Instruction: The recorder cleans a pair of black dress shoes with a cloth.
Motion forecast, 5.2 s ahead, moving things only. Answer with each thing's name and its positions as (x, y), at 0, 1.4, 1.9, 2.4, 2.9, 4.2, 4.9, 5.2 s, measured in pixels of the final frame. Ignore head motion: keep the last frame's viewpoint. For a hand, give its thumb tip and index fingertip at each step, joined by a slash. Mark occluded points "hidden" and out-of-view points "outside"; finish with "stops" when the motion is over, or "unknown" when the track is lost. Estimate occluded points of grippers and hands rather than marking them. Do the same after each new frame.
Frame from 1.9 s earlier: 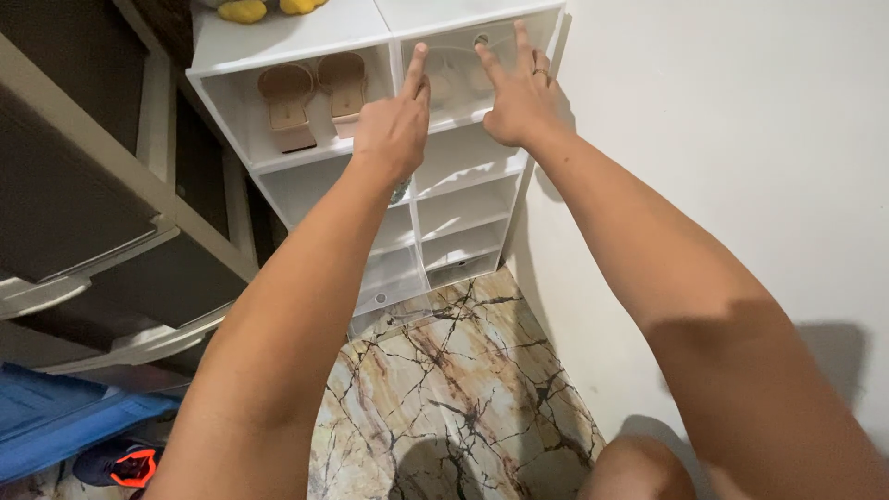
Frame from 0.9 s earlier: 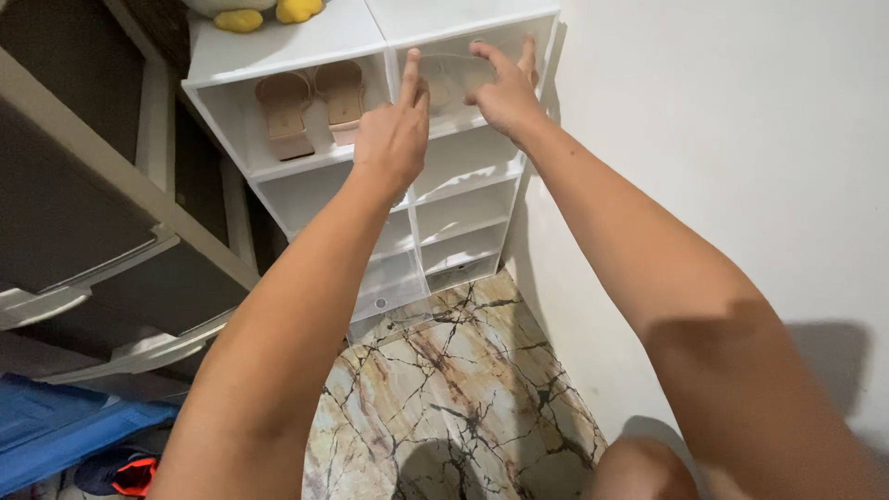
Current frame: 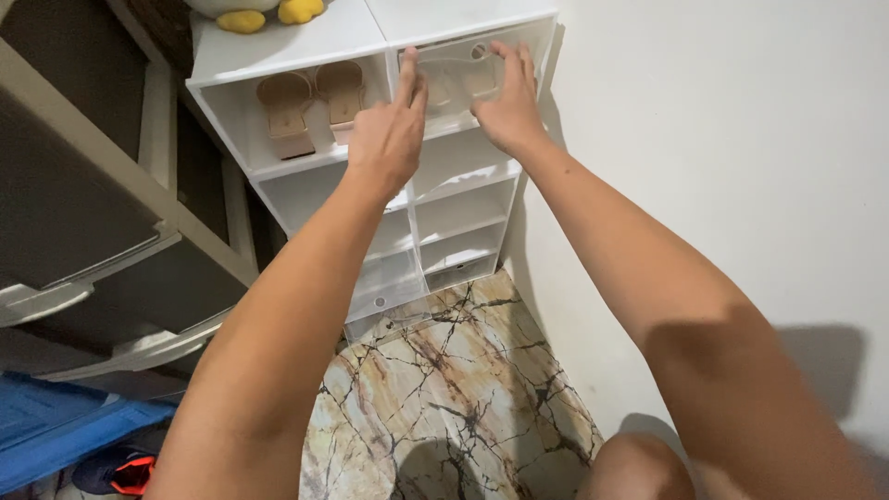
translucent shoe box door: (464, 82) (472, 65) stops
green patterned cloth: hidden (435, 183) (414, 260) (413, 289) (432, 298) (373, 323) (235, 409) (239, 440)
left hand: (396, 142)/(416, 73) (417, 164)/(431, 143) (404, 252)/(398, 229) (402, 278)/(399, 252) (410, 287)/(410, 258) (341, 331)/(341, 300) (199, 432)/(184, 407) (163, 471)/(162, 452)
right hand: (476, 107)/(493, 42) (441, 215)/(438, 163) (425, 261)/(420, 243) (423, 284)/(418, 263) (435, 295)/(438, 277) (383, 328)/(379, 298) (252, 397)/(242, 385) (231, 437)/(237, 421)

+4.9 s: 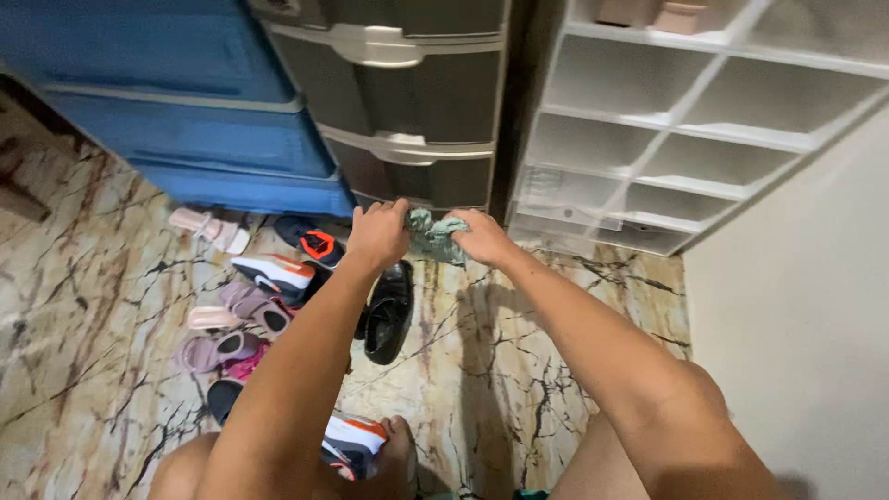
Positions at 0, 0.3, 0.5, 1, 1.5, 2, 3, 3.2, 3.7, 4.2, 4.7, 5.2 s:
green patterned cloth: (435, 236) (416, 262) (405, 262) (402, 318) (410, 356) (416, 375) (396, 344) (397, 341) (430, 328) (493, 344) (585, 370) (613, 398)
black dress shoe: (357, 319) (357, 319) (357, 319) (357, 319) (326, 285) (334, 290) (330, 293) (333, 292) (372, 267) (458, 277) (572, 301) (615, 315)
black dress shoe: (389, 312) (389, 312) (389, 312) (389, 312) (389, 312) (382, 293) (375, 281) (374, 284) (419, 272) (507, 295) (642, 337) (680, 361)
left hand: (406, 237)/(404, 211) (365, 249)/(368, 235) (347, 267)/(353, 248) (355, 305)/(358, 290) (372, 330)/(367, 301) (376, 345)/(377, 332) (362, 326)/(364, 312) (363, 324)/(367, 311) (396, 310)/(400, 292) (467, 317)/(471, 302) (546, 334)/(560, 321) (574, 345)/(592, 335)
right hand: (451, 235)/(445, 221) (413, 257)/(420, 247) (403, 269)/(399, 252) (414, 325)/(392, 310) (409, 357)/(385, 350) (416, 373)/(394, 368) (399, 351)/(391, 335) (399, 350)/(391, 331) (427, 332)/(422, 313) (487, 342)/(486, 320) (582, 364)/(586, 344) (609, 389)/(616, 372)

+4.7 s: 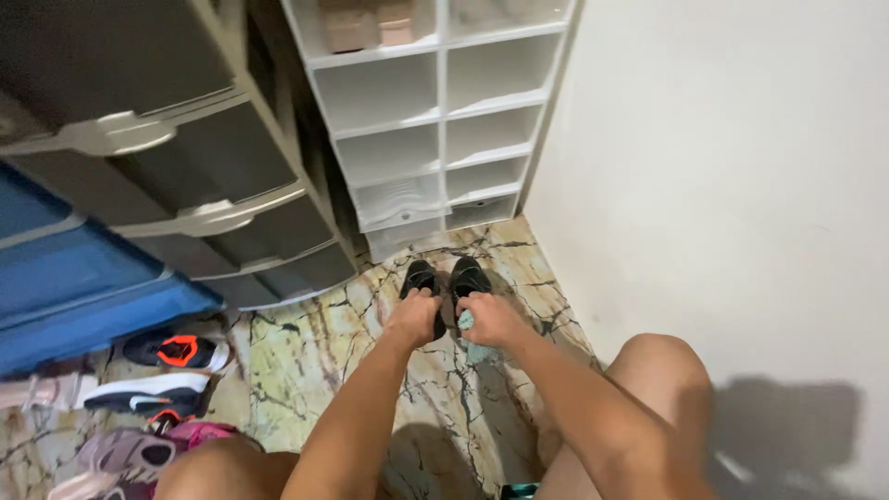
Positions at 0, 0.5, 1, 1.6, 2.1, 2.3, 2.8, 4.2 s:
green patterned cloth: (472, 337) (513, 349) (514, 363) (517, 298) (516, 262) (520, 244) (481, 247) (481, 224)
black dress shoe: (421, 285) (464, 284) (472, 287) (504, 231) (522, 196) (527, 191) (539, 192) (503, 248)
black dress shoe: (469, 285) (519, 295) (517, 307) (528, 316) stops
left hand: (431, 325)/(438, 308) (462, 322)/(473, 306) (468, 320)/(478, 311) (494, 265)/(506, 242) (500, 245)/(463, 209) (533, 244)/(498, 228) (482, 239)/(480, 246) (475, 236)/(479, 205)
right hand: (468, 334)/(464, 315) (506, 343)/(506, 326) (516, 361)/(505, 349) (516, 248)/(497, 267) (522, 211)/(497, 226) (522, 204)/(500, 219) (535, 223)/(524, 233) (520, 267)/(517, 244)

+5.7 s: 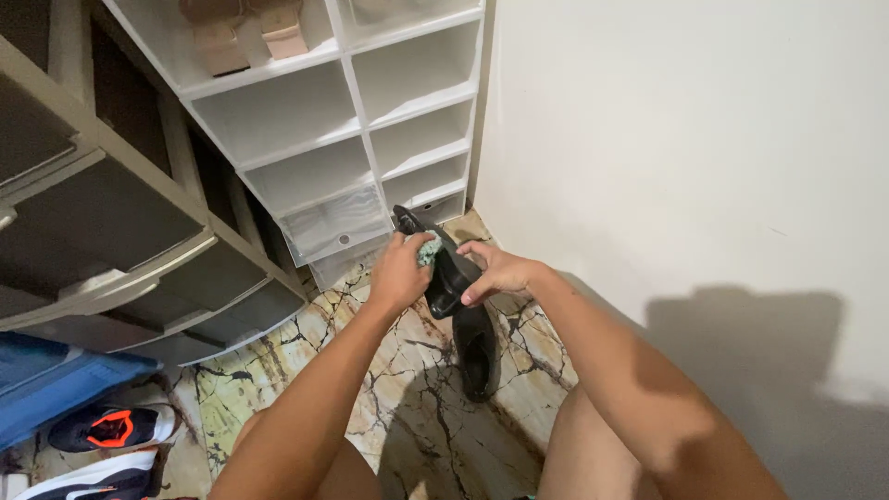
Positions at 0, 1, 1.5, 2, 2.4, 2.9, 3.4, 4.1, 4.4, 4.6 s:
green patterned cloth: (428, 250) (435, 254) (464, 261) (384, 223) (449, 262) (444, 259) (449, 264) (436, 253) (464, 278) (476, 289)
black dress shoe: (440, 267) (442, 265) (437, 216) (420, 266) (431, 232) (423, 231) (426, 239) (437, 270) (449, 241) (461, 244)
left hand: (427, 268)/(433, 238) (433, 265)/(437, 236) (464, 286)/(473, 252) (387, 240)/(383, 206) (443, 284)/(448, 244) (438, 276)/(446, 238) (442, 281)/(443, 246) (435, 268)/(435, 236) (456, 302)/(463, 264) (468, 315)/(484, 278)
right hand: (468, 300)/(455, 256) (469, 295)/(453, 255) (474, 275)/(467, 234) (465, 304)/(443, 255) (471, 284)/(462, 244) (474, 291)/(457, 243) (472, 295)/(456, 252) (470, 312)/(455, 256) (479, 306)/(473, 256) (482, 296)/(488, 252)

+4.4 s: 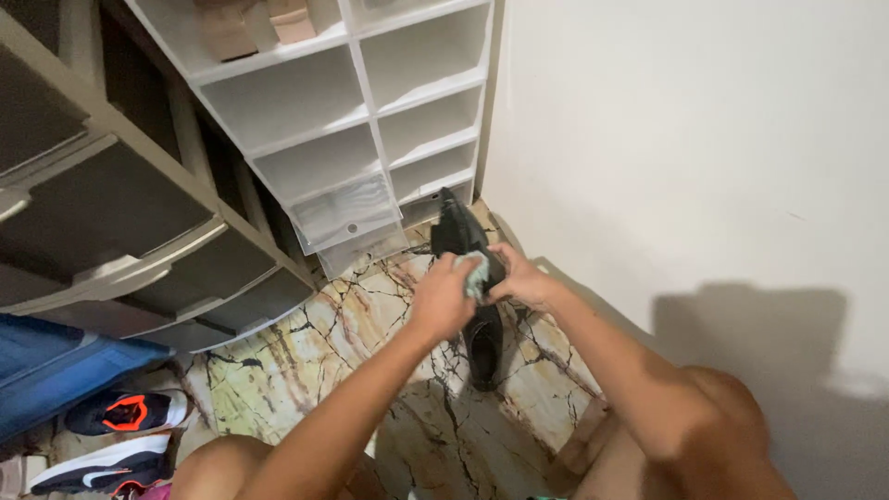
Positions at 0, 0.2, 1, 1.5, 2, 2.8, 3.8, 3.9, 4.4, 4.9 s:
green patterned cloth: (475, 272) (487, 284) (470, 269) (441, 260) (461, 240) (424, 244) (411, 222) (418, 225) (453, 248) (471, 248)
black dress shoe: (460, 235) (472, 237) (458, 233) (471, 219) (418, 221) (453, 212) (434, 240) (435, 241) (465, 212) (481, 224)
left hand: (466, 297)/(475, 258) (478, 310)/(495, 273) (464, 291)/(472, 254) (435, 274)/(446, 243) (448, 261)/(465, 223) (419, 256)/(424, 228) (409, 243)/(406, 198) (410, 241)/(411, 201) (452, 278)/(470, 242) (478, 282)/(497, 250)
right hand: (489, 301)/(483, 251) (492, 291)/(499, 246) (479, 294)/(480, 250) (484, 282)/(493, 240) (478, 287)/(482, 225) (473, 262)/(498, 222) (456, 281)/(456, 253) (455, 279)/(457, 249) (483, 238)/(478, 236) (490, 233)/(479, 244)

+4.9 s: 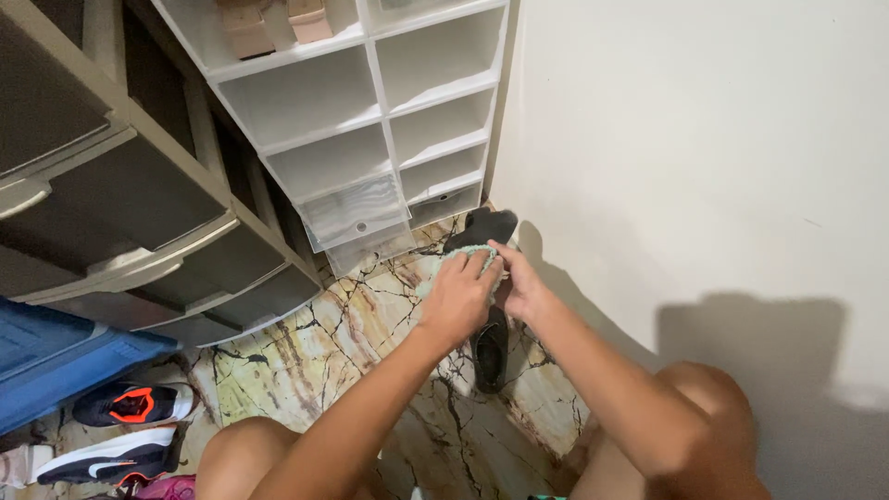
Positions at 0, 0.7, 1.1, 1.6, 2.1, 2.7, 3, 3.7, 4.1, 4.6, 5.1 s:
green patterned cloth: (475, 257) (471, 259) (468, 253) (450, 255) (458, 259) (458, 256) (465, 259) (469, 258) (435, 241) (449, 247) (460, 255)
black dress shoe: (483, 232) (487, 229) (491, 225) (484, 229) (477, 223) (476, 215) (485, 216) (474, 199) (451, 205) (463, 206) (479, 203)
left hand: (482, 291)/(500, 259) (460, 295)/(484, 249) (467, 287)/(485, 244) (450, 274)/(451, 229) (457, 285)/(462, 236) (456, 278)/(461, 233) (457, 289)/(462, 240) (465, 273)/(474, 234) (425, 256)/(430, 221) (443, 265)/(450, 232) (456, 267)/(455, 241)
right hand: (492, 241)/(481, 252) (513, 224)/(475, 238) (508, 226)/(481, 230) (502, 236)/(477, 236) (507, 252)/(476, 238) (490, 256)/(483, 237) (485, 253)/(478, 234) (468, 274)/(484, 237) (454, 293)/(473, 235) (463, 290)/(481, 234) (476, 272)/(482, 233)

